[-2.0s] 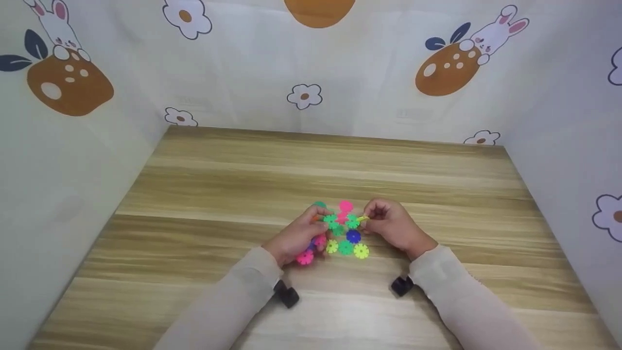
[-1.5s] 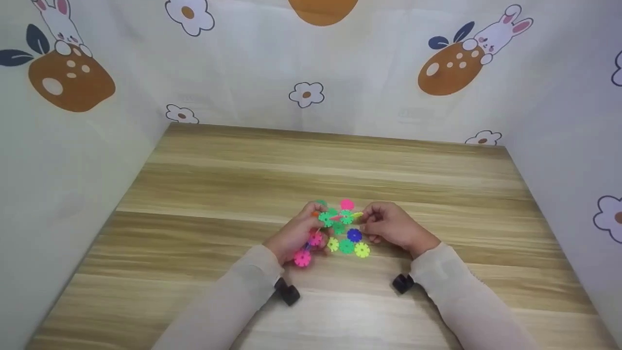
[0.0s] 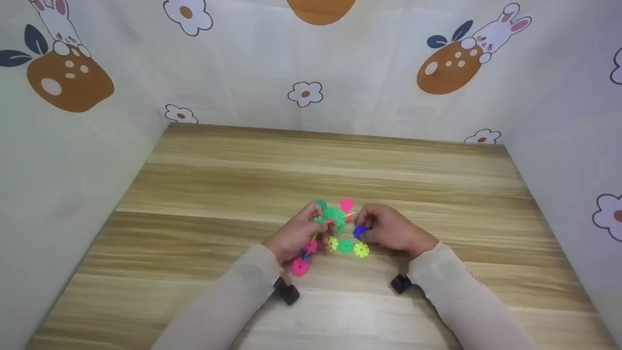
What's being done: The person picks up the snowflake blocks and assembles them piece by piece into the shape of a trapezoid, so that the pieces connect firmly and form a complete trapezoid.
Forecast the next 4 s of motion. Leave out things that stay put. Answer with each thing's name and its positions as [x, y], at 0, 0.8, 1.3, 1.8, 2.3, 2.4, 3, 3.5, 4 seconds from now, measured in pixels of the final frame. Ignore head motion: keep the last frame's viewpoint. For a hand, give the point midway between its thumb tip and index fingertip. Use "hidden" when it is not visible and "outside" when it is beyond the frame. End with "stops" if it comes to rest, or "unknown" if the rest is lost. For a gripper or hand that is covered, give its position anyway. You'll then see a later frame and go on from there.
blue snowflake block: [360, 231] [360, 221] [361, 218] [361, 217] [360, 216] [360, 216] [359, 219] stops
left hand: [320, 225] [328, 223] [333, 222] stops
right hand: [354, 235] [355, 220] [356, 217] [356, 215] [356, 217] [356, 217] [356, 220] stops

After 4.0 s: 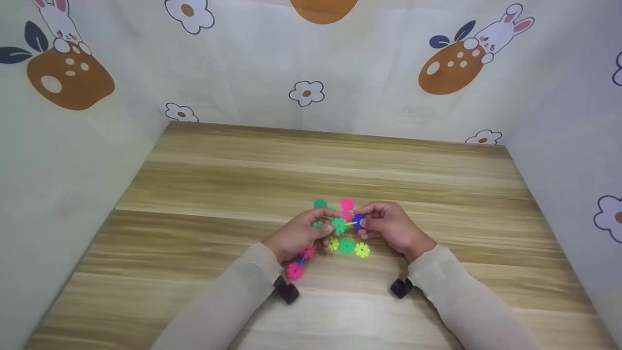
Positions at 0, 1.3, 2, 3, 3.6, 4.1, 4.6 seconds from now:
blue snowflake block: [359, 222] [346, 214] [344, 212] [342, 209] [338, 206] stops
yellow snowflake block: [363, 250] [363, 250] [362, 249] [352, 225] [350, 220] [345, 218] [342, 216]
right hand: [354, 222] [354, 236] [359, 255] [349, 224] [348, 220] [344, 219] [341, 219]

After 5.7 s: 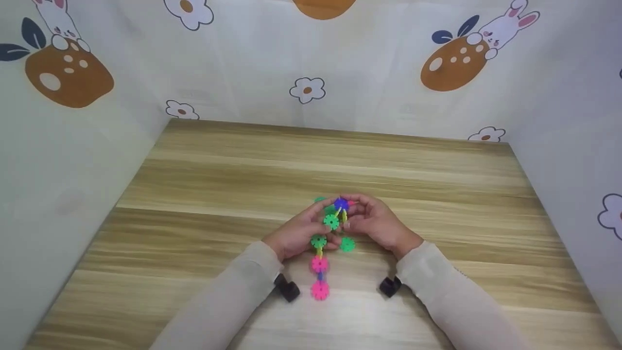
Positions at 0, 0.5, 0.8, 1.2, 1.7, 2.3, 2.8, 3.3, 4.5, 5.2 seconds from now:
pink snowflake block: hidden hidden hidden hidden [354, 207] [357, 215] [351, 219] [347, 226] stops
right hand: [339, 214] [339, 215] [340, 216] [343, 207] [353, 206] [355, 219] [352, 220] [346, 227] [346, 225] [344, 215]

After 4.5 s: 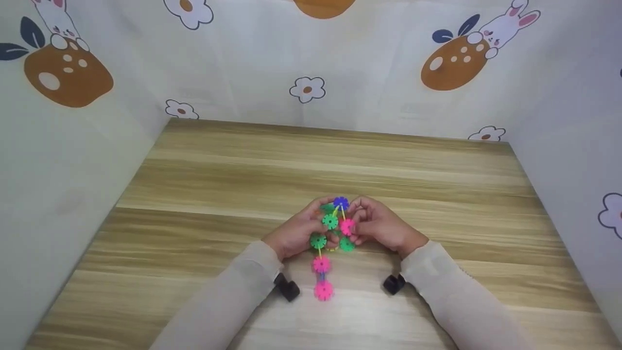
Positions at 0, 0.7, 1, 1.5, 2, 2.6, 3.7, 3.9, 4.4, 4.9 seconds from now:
blue snowflake block: [341, 203] [343, 203] [343, 203] [342, 202] [336, 202] [329, 202] [323, 202] [319, 202] stops
yellow snowflake block: [343, 214] [347, 213] [347, 214] [346, 212] [340, 212] [334, 211] [330, 211] stops
pink snowflake block: [347, 227] [349, 226] [349, 226] [347, 224] [344, 222] [338, 222] stops

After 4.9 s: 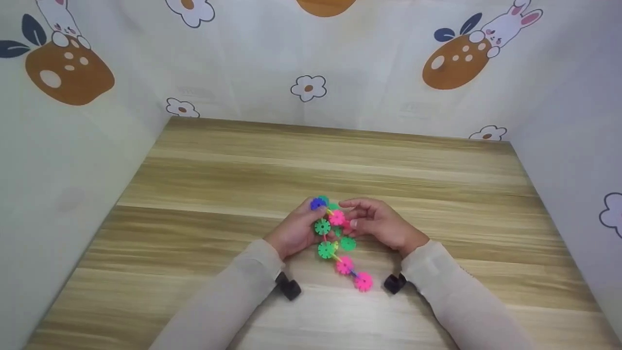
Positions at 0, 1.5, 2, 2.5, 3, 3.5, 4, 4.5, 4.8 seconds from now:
right hand: [340, 219] [339, 222] [339, 226] [338, 229] [339, 230] [339, 231] [345, 227] [348, 247] [351, 243]

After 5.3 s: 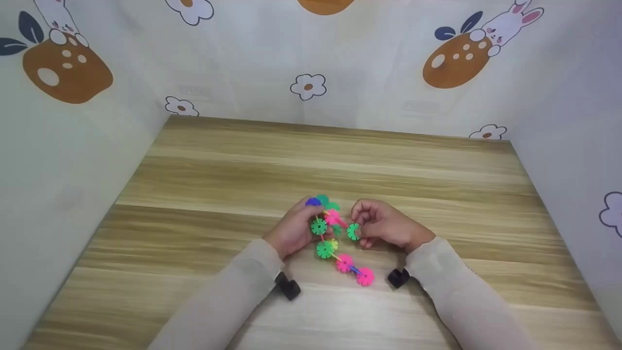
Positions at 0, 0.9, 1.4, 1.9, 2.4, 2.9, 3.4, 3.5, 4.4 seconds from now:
multicolored snowflake block assembly: [328, 242] [331, 244] [332, 247] [330, 245] [327, 242] [318, 232] stops
blue snowflake block: [313, 202] [316, 204] [319, 207] [316, 205] [312, 202] [301, 193] stops
yellow snowflake block: [323, 211] [326, 213] [329, 217] [326, 215] [322, 212] [311, 203] stops
pink snowflake block: [331, 217] [335, 221] [336, 224] [333, 223] [330, 218] [320, 209] stops
pink snowflake block: [342, 224] [344, 229] [345, 230] [343, 229] [340, 225] [329, 216] stops
light green snowflake block: [354, 231] [352, 234] [353, 236] [352, 234] [349, 230] [338, 221] [338, 218] stops
green snowflake block: [332, 206] [332, 206] [332, 206] [332, 206] [347, 218] [356, 223] stops
left hand: [320, 209] [325, 210] [327, 212] [325, 210] [320, 208] [309, 200] stops
right hand: [351, 231] [349, 233] [348, 232] [345, 223] [353, 218] [351, 229] stops

